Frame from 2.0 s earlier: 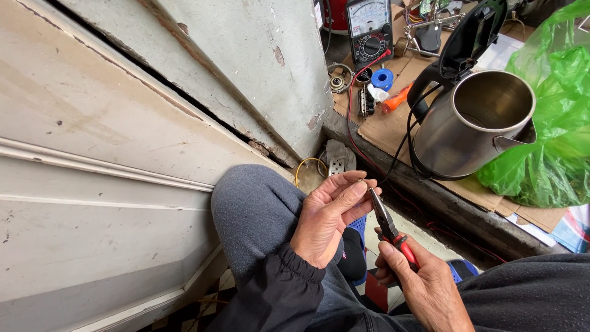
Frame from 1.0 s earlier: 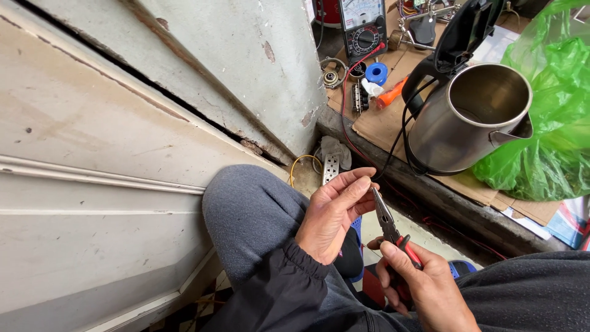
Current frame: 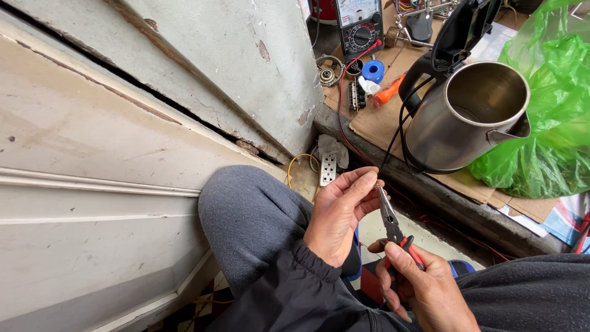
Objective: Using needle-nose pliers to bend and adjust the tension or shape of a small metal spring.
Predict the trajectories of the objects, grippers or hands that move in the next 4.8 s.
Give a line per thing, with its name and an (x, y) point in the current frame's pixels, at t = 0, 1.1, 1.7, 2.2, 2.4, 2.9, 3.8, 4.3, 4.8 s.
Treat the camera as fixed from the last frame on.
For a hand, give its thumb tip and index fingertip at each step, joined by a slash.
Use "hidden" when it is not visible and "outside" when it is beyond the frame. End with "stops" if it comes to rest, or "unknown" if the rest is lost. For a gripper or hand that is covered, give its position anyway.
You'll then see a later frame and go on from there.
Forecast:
small metal spring: (377, 183) (385, 185) (389, 183) (379, 182) (386, 188) (388, 190) stops
left hand: (368, 180)/(373, 173) (375, 182)/(374, 180) (379, 189)/(381, 177) (369, 184)/(375, 166) (375, 186)/(382, 169) (378, 191)/(384, 176) (382, 195)/(394, 193) (380, 195)/(391, 195) (381, 193)/(390, 201)
right hand: (394, 246)/(375, 250) (399, 255)/(385, 282) (398, 248)/(373, 250) (394, 259)/(372, 261) (392, 262)/(370, 280) (394, 256)/(373, 263) (394, 253)/(372, 264) (381, 254)/(365, 266) (375, 255)/(367, 271)

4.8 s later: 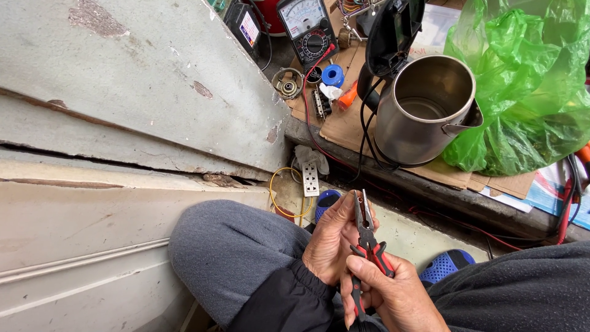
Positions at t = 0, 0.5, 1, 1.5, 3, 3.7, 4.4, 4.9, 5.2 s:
right hand: (354, 262)/(350, 279) (361, 267)/(354, 294) (367, 263)/(359, 274) (362, 264)/(353, 279) (361, 265)/(356, 284) (361, 266)/(356, 283) (368, 258)/(358, 269) (374, 267)/(363, 280) (374, 260)/(365, 272)

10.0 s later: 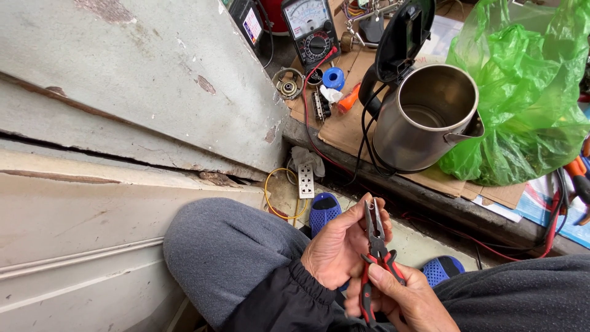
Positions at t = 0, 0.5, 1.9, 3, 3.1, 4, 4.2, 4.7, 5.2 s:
red and black needle-nose pliers: (378, 252) (411, 262) (522, 282) (501, 260) (506, 258) (507, 263) (506, 264) (505, 264) (499, 265)
small metal spring: (371, 205) (373, 207) (536, 204) (528, 185) (527, 187) (506, 194) (502, 195) (501, 195) (497, 196)
left hand: (363, 201)/(378, 204) (361, 199)/(375, 201) (530, 189)/(544, 201) (513, 180)/(525, 173) (510, 183)/(521, 174) (510, 185)/(513, 179) (509, 186)/(511, 180) (508, 188)/(508, 182) (503, 187)/(499, 183)
right hand: (375, 269)/(359, 283) (407, 283)/(396, 300) (516, 305)/(485, 302) (501, 283)/(464, 271) (507, 280)/(467, 270) (497, 278)/(481, 281) (496, 278)/(479, 279) (496, 275)/(480, 294) (497, 277)/(472, 280)

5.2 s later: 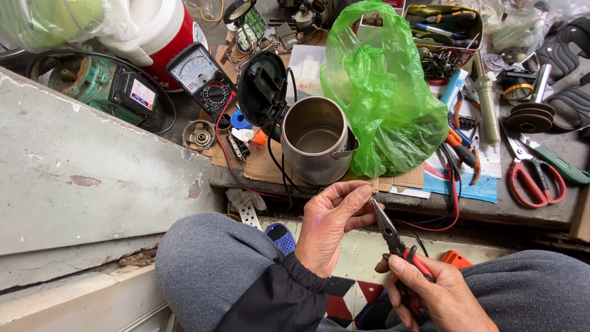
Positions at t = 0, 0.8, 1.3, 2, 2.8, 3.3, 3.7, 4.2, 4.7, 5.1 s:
red and black needle-nose pliers: (398, 249) (398, 251) (399, 251) (400, 250) (405, 251) (406, 253) (404, 255) (406, 277) (386, 282) (373, 282)
small metal spring: (373, 196) (377, 197) (375, 196) (374, 196) (376, 196) (385, 199) (379, 207) (372, 217) (364, 229) (353, 219)
left hand: (364, 195)/(367, 188) (366, 198)/(372, 186) (366, 198)/(374, 185) (363, 198)/(371, 185) (375, 211)/(376, 188) (381, 207)/(386, 193) (371, 215)/(379, 208) (367, 237)/(375, 236) (374, 241)/(383, 224) (357, 229)/(372, 225)
right hand: (398, 262)/(384, 270) (397, 264)/(377, 268) (400, 265)/(378, 269) (399, 265)/(382, 273) (403, 262)/(390, 273) (398, 265)/(397, 289) (398, 274)/(397, 290) (402, 300)/(403, 298) (384, 295)/(368, 311) (368, 292)/(354, 314)

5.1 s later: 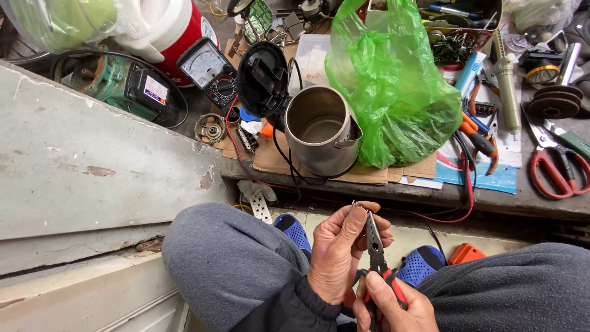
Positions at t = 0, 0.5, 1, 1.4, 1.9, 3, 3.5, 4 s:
red and black needle-nose pliers: (379, 267) (374, 268) (376, 270) (381, 276) (391, 274) (384, 268) stops
small metal spring: (356, 204) (346, 203) (350, 212) (353, 220) (356, 220) (356, 216) (354, 216) (351, 215)
left hand: (359, 214)/(375, 210) (350, 214)/(366, 212) (347, 211)/(364, 212) (343, 212)/(359, 218) (343, 212)/(360, 221) (341, 214)/(350, 218) (342, 213)/(347, 216) (337, 207)/(349, 213)
right hand: (374, 277)/(360, 298) (370, 281)/(358, 293) (369, 281)/(360, 296) (378, 287)/(367, 305) (394, 284)/(389, 317) (379, 281)/(365, 290) (378, 279)/(375, 300) (371, 279)/(370, 297)

